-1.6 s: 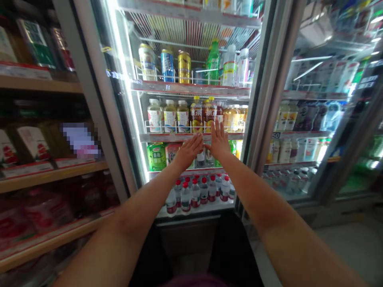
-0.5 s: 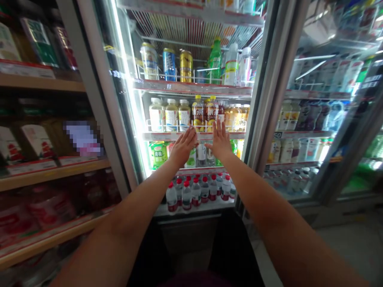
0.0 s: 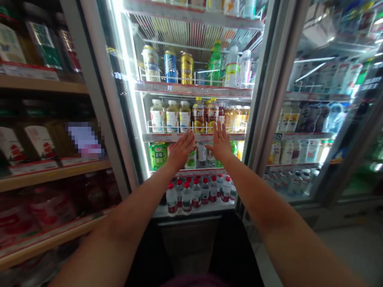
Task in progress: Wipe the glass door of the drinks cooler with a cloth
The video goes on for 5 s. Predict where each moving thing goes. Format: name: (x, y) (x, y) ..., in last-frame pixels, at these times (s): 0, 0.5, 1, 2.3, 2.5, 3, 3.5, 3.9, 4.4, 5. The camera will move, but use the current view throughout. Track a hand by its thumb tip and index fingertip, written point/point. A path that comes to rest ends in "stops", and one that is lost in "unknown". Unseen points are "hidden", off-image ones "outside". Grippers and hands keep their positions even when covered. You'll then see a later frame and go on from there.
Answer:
small beige patterned cloth: (191, 145) (189, 146) (186, 144) (176, 142) (175, 142) (173, 142) (170, 143) (169, 142) (168, 142) (172, 138)
left hand: (191, 146)/(197, 138) (185, 146)/(194, 136) (182, 146)/(191, 136) (171, 146)/(182, 133) (170, 146)/(179, 131) (168, 148)/(176, 130) (167, 146)/(174, 131) (164, 147)/(171, 131) (164, 147)/(171, 130) (168, 143)/(174, 127)

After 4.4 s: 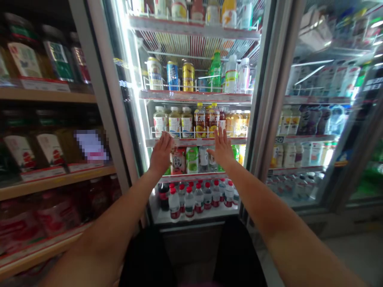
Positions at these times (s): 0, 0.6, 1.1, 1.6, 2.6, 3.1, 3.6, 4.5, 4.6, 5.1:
small beige patterned cloth: (171, 147) (175, 142) (184, 144) (200, 137) (213, 148) (215, 116) (209, 127) (214, 127) (221, 135) (224, 132)
left hand: (167, 152)/(174, 135) (171, 147)/(176, 132) (180, 146)/(186, 129) (201, 141)/(203, 125) (168, 130)/(165, 115) stops
right hand: (209, 149)/(215, 127) (209, 150)/(215, 128) (206, 139)/(208, 130) (196, 122)/(198, 109) (209, 139)/(200, 132) (214, 93)/(216, 92) (207, 128)/(204, 115) (215, 129)/(208, 120) (218, 125)/(213, 114) (226, 122)/(226, 107)

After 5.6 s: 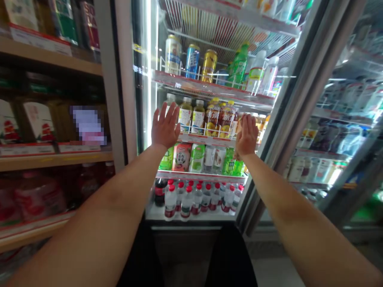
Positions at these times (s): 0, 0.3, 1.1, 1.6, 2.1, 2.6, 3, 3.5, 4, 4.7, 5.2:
small beige patterned cloth: (240, 136) (239, 134) (232, 136) (222, 145) (213, 137) (208, 140) (208, 140) (210, 144) (210, 143) (210, 140) (207, 142)
right hand: (243, 131)/(244, 114) (241, 131)/(242, 114) (231, 133)/(228, 117) (221, 132)/(217, 117) (211, 136)/(203, 123) (206, 135)/(197, 121) (205, 137)/(196, 123) (206, 141)/(197, 127) (207, 138)/(202, 123) (205, 137)/(197, 123) (203, 138)/(194, 125)

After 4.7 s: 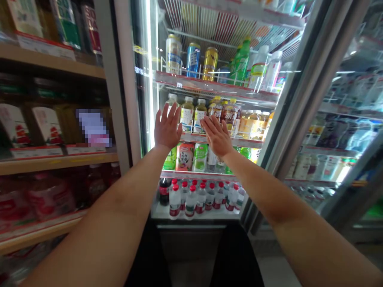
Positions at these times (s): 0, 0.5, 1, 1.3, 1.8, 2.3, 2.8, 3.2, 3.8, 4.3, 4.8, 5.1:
small beige patterned cloth: (212, 139) (210, 141) hidden hidden hidden hidden hidden (212, 143) (216, 147) (215, 140) (219, 145) (222, 146)
right hand: (208, 136)/(200, 122) (205, 138)/(197, 124) (204, 141)/(193, 130) (204, 140)/(195, 127) (202, 144)/(190, 134) (203, 139)/(193, 126) (204, 139)/(196, 127) (207, 149)/(195, 130) (213, 139)/(202, 130) (214, 134)/(209, 127) (218, 145)/(211, 137) (222, 148)/(211, 139)

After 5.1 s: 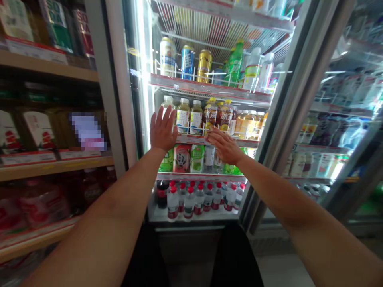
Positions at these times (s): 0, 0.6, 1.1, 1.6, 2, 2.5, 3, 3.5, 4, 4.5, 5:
small beige patterned cloth: (218, 147) (217, 148) (216, 141) (218, 144) (221, 144) (220, 145) (229, 141) (226, 130) (209, 141) (204, 143) (204, 135)
right hand: (218, 148)/(206, 140) (212, 141)/(208, 138) (216, 131)/(212, 127) (217, 129)/(217, 130) (218, 129)/(219, 130) (216, 135)/(214, 133) (228, 136)/(220, 128) (223, 128)/(217, 113) (207, 134)/(193, 127) (201, 136)/(185, 127) (200, 131)/(189, 120)

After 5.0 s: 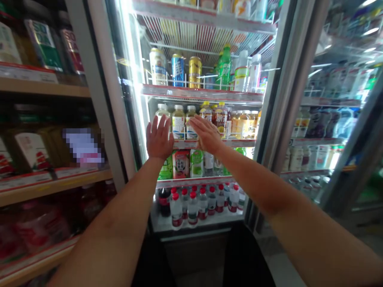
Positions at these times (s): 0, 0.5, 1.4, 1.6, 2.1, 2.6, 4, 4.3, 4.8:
small beige patterned cloth: (200, 139) (205, 139) (219, 144) (221, 138) (230, 142) (239, 136) hidden (231, 137) (217, 150)
right hand: (197, 136)/(185, 126) (204, 135)/(194, 122) (216, 138)/(207, 126) (221, 135)/(215, 121) (227, 136)/(220, 122) (242, 130)/(239, 118) unknown

